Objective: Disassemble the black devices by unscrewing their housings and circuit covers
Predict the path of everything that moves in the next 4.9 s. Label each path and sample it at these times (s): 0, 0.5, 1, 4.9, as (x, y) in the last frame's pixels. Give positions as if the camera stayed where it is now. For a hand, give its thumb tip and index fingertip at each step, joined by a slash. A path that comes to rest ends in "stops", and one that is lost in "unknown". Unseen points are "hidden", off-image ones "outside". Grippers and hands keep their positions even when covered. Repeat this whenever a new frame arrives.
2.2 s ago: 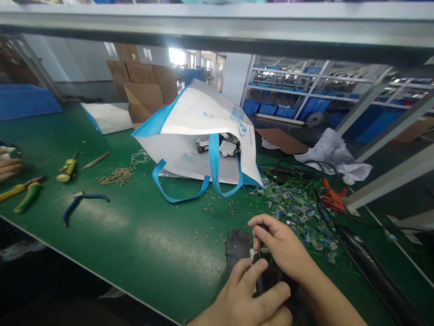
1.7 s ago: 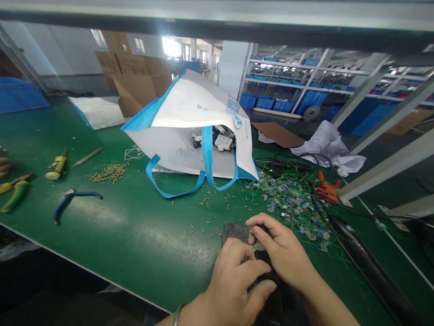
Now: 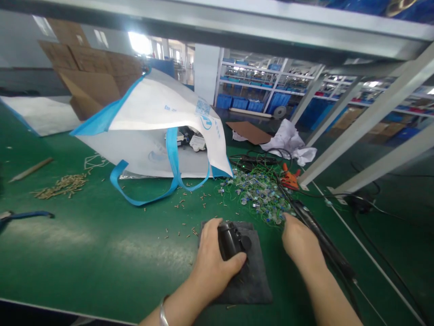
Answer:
black device housing: (232, 243) (232, 250) (232, 250) (224, 238)
left hand: (238, 257)/(222, 222) (232, 278)/(222, 222) (236, 278)/(222, 221) (245, 263)/(248, 260)

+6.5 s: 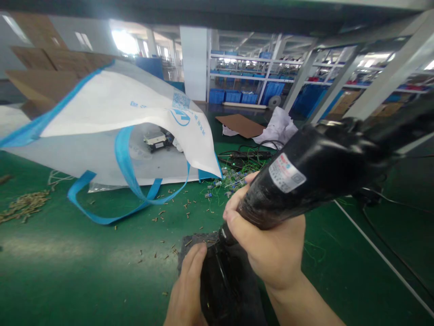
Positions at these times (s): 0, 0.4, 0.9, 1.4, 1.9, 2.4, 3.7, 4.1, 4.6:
black device housing: (222, 285) (220, 280) (200, 256) (192, 232) (183, 222) (189, 229) (187, 223) (173, 223) (164, 221)
white cover with circuit board: hidden hidden (219, 280) (216, 252) (209, 243) hidden (207, 247) (205, 236) (199, 240)
black electric screwdriver: (298, 177) (267, 186) (349, 187) (333, 230) stops
thin white gasket: hidden hidden hidden hidden (193, 227) hidden (220, 208) (229, 241) (221, 228)
left hand: (217, 295)/(201, 248) (221, 292)/(201, 244) (203, 259)/(186, 224) (187, 222)/(187, 213) (175, 212)/(185, 211) (183, 223)/(184, 210) (173, 215)/(188, 211) (159, 217)/(179, 205) (141, 213)/(168, 204)
right hand: (229, 206)/(245, 183) (216, 209)/(232, 190) (317, 181)/(338, 184) (279, 211)/(281, 210) (234, 218)/(237, 228) (195, 236)/(202, 246) (237, 206)/(242, 217) (226, 229)/(234, 229) (223, 217)/(226, 223)

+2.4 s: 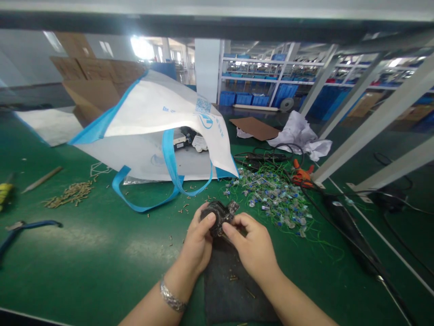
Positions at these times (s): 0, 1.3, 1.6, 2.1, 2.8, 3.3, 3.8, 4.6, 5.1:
black device housing: (218, 219) (216, 214) (205, 213) (198, 210) (205, 215) (193, 198) (202, 197) (229, 234) (242, 233)
white cover with circuit board: hidden (235, 235) (234, 226) (229, 229) (234, 252) (222, 227) (231, 213) (259, 203) (255, 205)
thin white gasket: hidden (247, 203) (254, 232) (246, 221) (232, 251) (235, 259) hidden hidden (99, 215)
left hand: (214, 213)/(211, 204) (206, 207)/(216, 205) (195, 207)/(208, 199) (180, 203)/(199, 197) (183, 202)/(207, 200) (174, 194)/(192, 187) (183, 195)/(195, 190) (227, 255)/(218, 216) (104, 200)/(108, 190)
right hand: (225, 225)/(231, 235) (264, 201)/(267, 211) (252, 221)/(257, 222) (249, 211)/(249, 217) (227, 226)/(231, 228) (228, 272)/(218, 240) (234, 225)/(231, 221) (266, 206)/(261, 203) (260, 203)/(259, 199)

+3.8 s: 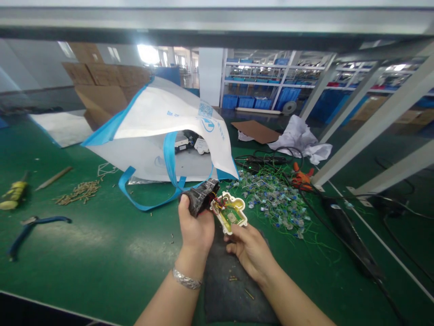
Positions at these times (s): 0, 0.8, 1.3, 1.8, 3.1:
black device housing: (202, 197) (227, 232) (240, 232) (236, 234) (227, 244)
white cover with circuit board: (229, 213) (257, 204) (253, 205) (245, 206) (252, 244)
black electric screwdriver: (350, 235) (350, 235) (350, 235) (350, 235) (342, 219)
left hand: (185, 194)/(196, 190) (224, 250)/(217, 216) (114, 197)/(117, 189) (93, 145)/(85, 147) (246, 259)/(250, 238)
right hand: (232, 224)/(230, 221) (262, 206)/(259, 204) (257, 204)/(257, 200) (250, 208)/(250, 202) (342, 232)/(334, 225)

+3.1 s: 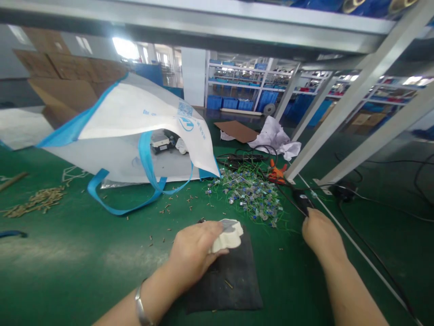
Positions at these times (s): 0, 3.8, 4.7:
black device housing: (203, 237) (209, 256) (208, 254)
white cover with circuit board: (227, 235) (219, 219) (220, 217)
black electric screwdriver: (305, 205) hidden (300, 218)
left hand: (222, 249)/(224, 229) (210, 215)/(205, 203) (218, 224)/(215, 201)

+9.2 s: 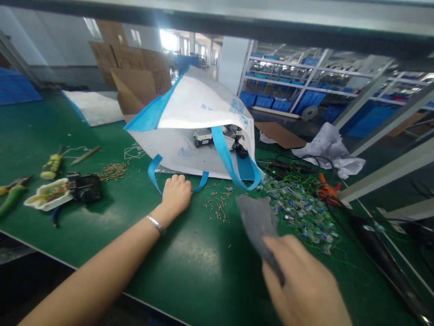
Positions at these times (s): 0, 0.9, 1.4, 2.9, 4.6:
dark grey cloth: (260, 228) (171, 223) (218, 218) (261, 239) (261, 239)
black device with labelled white cover: hidden hidden hidden (229, 148) (266, 235)
small metal prying tool: hidden hidden hidden (329, 239) (295, 222)
left hand: (192, 191)/(188, 189) (194, 157)/(192, 158) (191, 172)/(186, 173) (235, 154)/(227, 145) (275, 248)/(269, 225)
right hand: (269, 256)/(257, 241) (160, 238)/(161, 235) (223, 228)/(212, 224) (330, 236)/(324, 229) (299, 220)/(295, 219)

